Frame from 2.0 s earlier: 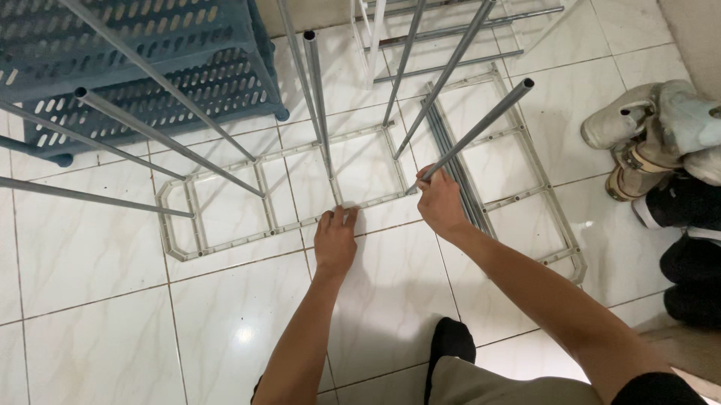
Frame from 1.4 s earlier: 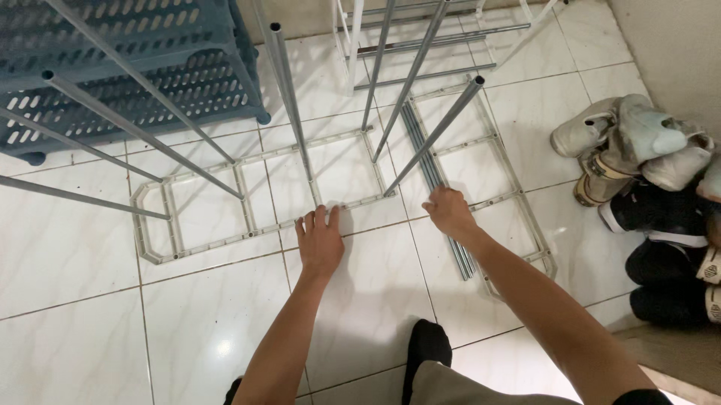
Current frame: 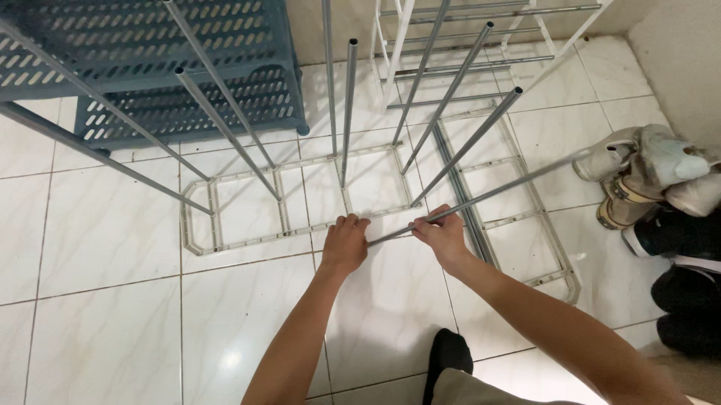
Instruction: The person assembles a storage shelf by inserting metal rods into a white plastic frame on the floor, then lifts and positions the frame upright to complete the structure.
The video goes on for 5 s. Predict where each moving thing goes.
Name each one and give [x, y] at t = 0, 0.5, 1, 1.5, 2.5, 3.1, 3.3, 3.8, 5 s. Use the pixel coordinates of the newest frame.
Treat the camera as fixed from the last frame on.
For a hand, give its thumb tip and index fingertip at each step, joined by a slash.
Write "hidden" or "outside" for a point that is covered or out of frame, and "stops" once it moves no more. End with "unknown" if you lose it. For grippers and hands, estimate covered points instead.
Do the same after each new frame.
gray metal rod: [479, 197] [421, 183] [406, 171] [389, 172] [362, 168] [362, 168] [360, 167] [357, 165] [351, 163]
left hand: [360, 240]/[366, 223] [331, 241]/[336, 221] [329, 247]/[336, 222] [329, 246]/[336, 221] [328, 246]/[335, 222] [328, 246]/[334, 222] [328, 245]/[334, 222] [331, 244]/[334, 220] [423, 242]/[427, 228]
right hand: [420, 221]/[429, 219] [380, 205]/[377, 200] [374, 202]/[372, 199] [366, 203]/[363, 199] [361, 207]/[354, 199] [359, 208]/[353, 206] [359, 210]/[352, 203] [356, 211]/[357, 199] [450, 228]/[457, 223]

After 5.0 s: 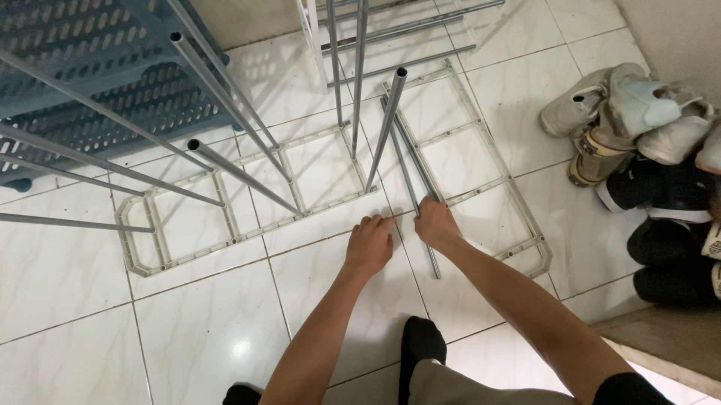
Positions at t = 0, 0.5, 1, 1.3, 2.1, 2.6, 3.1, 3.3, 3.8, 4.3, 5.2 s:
gray metal rod: [410, 189] [372, 213] [329, 264] [209, 277] [38, 269] [42, 263] [101, 236] [107, 235] [119, 228] stops
gray metal rod: [422, 174] [422, 174] [422, 174] [422, 174] [422, 174] [422, 174] [422, 174] [422, 174] [422, 174] [422, 174] [407, 193]
left hand: [387, 239]/[391, 224] [374, 237]/[367, 224] [279, 258]/[294, 247] [213, 265]/[237, 251] [202, 253]/[200, 250] [197, 251]/[200, 248] [213, 243]/[207, 235] [216, 242]/[207, 230] [227, 251]/[209, 242] [345, 250]/[339, 243] [387, 218]/[385, 212]
right hand: [418, 218]/[426, 212] [372, 224]/[370, 221] [321, 277]/[319, 259] [308, 297]/[294, 279] [267, 272]/[246, 249] [267, 266]/[245, 246] [269, 265]/[242, 245] [267, 265]/[248, 245] [273, 263]/[255, 242] [387, 242]/[386, 233] [408, 204]/[413, 194]

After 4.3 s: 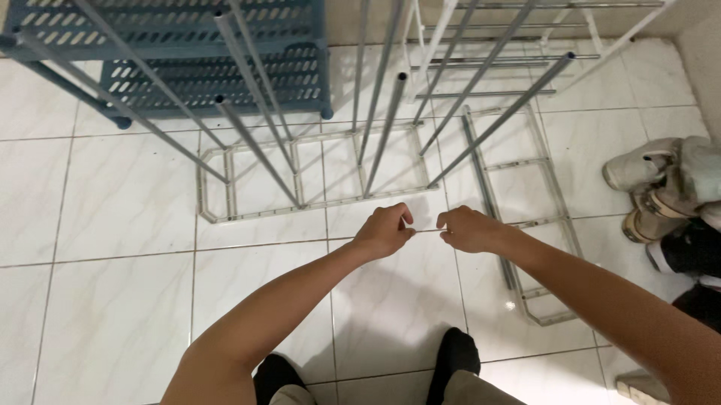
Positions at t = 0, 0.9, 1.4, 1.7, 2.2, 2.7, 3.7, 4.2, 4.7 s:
gray metal rod: [488, 200] [462, 199] [444, 195] [439, 199] [364, 185] [174, 174] [184, 169] [181, 177] [194, 175]
left hand: [412, 232]/[406, 226] [446, 215]/[444, 210] [450, 222]/[434, 208] [418, 223]/[413, 215] [318, 226]/[319, 216] [209, 210]/[202, 205] [198, 205]/[196, 197] [200, 207]/[194, 206] [211, 202]/[200, 209]
right hand: [445, 236]/[443, 229] [461, 209]/[467, 201] [443, 202]/[442, 204] [427, 216]/[425, 210] [346, 243]/[336, 230] [277, 247]/[265, 227] [272, 240]/[250, 219] [273, 240]/[249, 220] [273, 243]/[254, 224]

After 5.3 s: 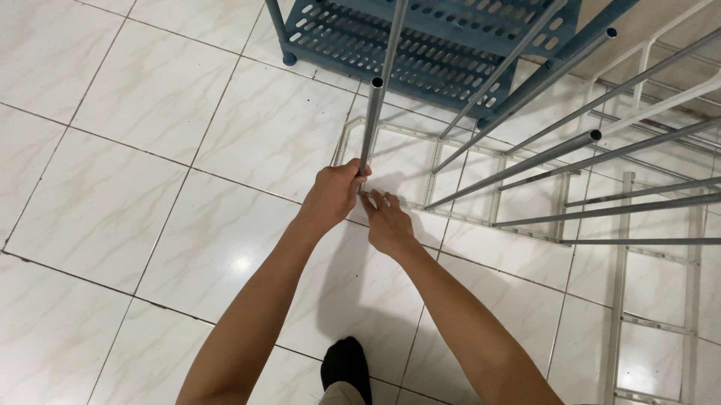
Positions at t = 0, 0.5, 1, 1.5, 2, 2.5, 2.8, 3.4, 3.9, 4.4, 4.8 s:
gray metal rod: [370, 135] [360, 138] [364, 129] [367, 126] [365, 126] [374, 118] [355, 117] [335, 106] stops
white plastic side frame: [659, 301] [659, 301] [659, 301] [659, 301] [659, 301] [659, 301] [659, 301] [659, 301] [658, 310] [626, 294] [591, 301]
left hand: [360, 178]/[365, 172] [362, 174]/[358, 171] [358, 179]/[361, 175] [364, 173]/[360, 171] [356, 177]/[359, 173] [364, 171]/[360, 172] [363, 171]/[357, 168] [490, 264]/[481, 252] [576, 303]/[571, 298] [591, 312]/[574, 277] [543, 271]/[549, 255]
right hand: [382, 227]/[366, 194] [377, 224]/[364, 195] [381, 227]/[364, 190] [381, 224]/[365, 189] [384, 225]/[365, 190] [383, 223]/[367, 190] [393, 224]/[370, 192] [599, 310]/[594, 294] [608, 325]/[624, 316] [583, 280]/[595, 271] [563, 262]/[575, 267]

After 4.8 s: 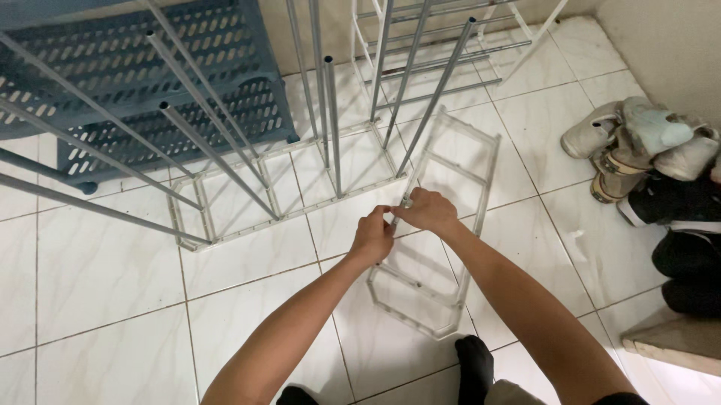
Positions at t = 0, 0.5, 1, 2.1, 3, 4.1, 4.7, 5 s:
gray metal rod: [435, 98] [435, 98] [435, 98] [435, 98] [435, 98] [497, 155] [550, 257] [541, 267]
gray metal rod: [333, 128] [333, 128] [333, 128] [333, 128] [333, 128] [391, 189] [417, 306] [407, 303]
gray metal rod: [220, 162] [220, 162] [220, 162] [220, 162] [220, 162] [242, 236] [263, 374] [273, 379]
gray metal rod: [99, 209] [99, 209] [99, 209] [99, 209] [99, 209] [76, 287] outside [156, 388]
white plastic frame with rods: [291, 182] [291, 182] [291, 182] [291, 182] [285, 189] [283, 183] [294, 175] [288, 163]
white plastic side frame: [437, 225] [384, 252] [331, 267] [308, 262] [316, 263] stops
left hand: [390, 226]/[389, 211] [316, 244]/[325, 235] [272, 301]/[265, 271] [242, 295]/[230, 282] [264, 208]/[254, 211] [265, 208]/[256, 200] [268, 204]/[260, 192] [262, 195]/[245, 166]
right hand: [395, 210]/[415, 207] [356, 252]/[365, 240] [302, 266]/[311, 252] [344, 246]/[340, 228] [325, 189]/[339, 184] [332, 184]/[344, 181] [340, 174]/[342, 154] [339, 165]/[341, 137]

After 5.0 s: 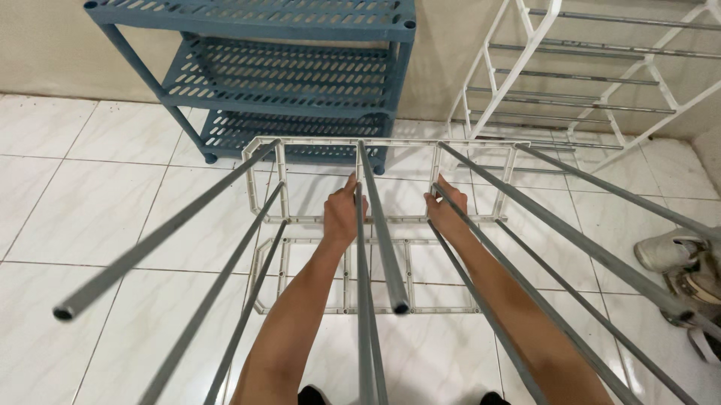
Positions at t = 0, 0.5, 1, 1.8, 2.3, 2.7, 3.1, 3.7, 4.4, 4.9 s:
gray metal rod: [603, 321] hidden hidden hidden hidden hidden [502, 217] [485, 266] [499, 174] [495, 150]
gray metal rod: [479, 306] [467, 310] [482, 308] [448, 298] [433, 298] [421, 294] [419, 279] [399, 271] [416, 176] [412, 161]
gray metal rod: [365, 321] [364, 328] [391, 317] [349, 326] [347, 307] [335, 299] [325, 295] [305, 287] [320, 212] [333, 193]
gray metal rod: [246, 315] [225, 311] [262, 307] [224, 306] [238, 288] [235, 279] [256, 249] [218, 265] [240, 185] [248, 169]
white plastic frame with rods: [385, 182] [384, 163] [377, 157] [362, 140] [356, 136] [353, 136] [363, 132] [352, 116] [379, 99] [381, 130]
left hand: [360, 199]/[355, 173] [354, 183]/[350, 154] [354, 171]/[348, 144] [336, 153]/[333, 131] [326, 151]/[326, 120] [316, 141]/[320, 139] [310, 144]/[327, 154] [319, 134]/[325, 130] [365, 168]/[327, 96] [319, 194]/[339, 175]
right hand: [425, 196]/[434, 174] [428, 176]/[434, 164] [451, 151]/[437, 163] [432, 156]/[426, 142] [439, 125]/[415, 136] [430, 131]/[407, 140] [421, 134]/[401, 140] [436, 128]/[411, 135] [460, 156]/[465, 109] [461, 190]/[448, 158]

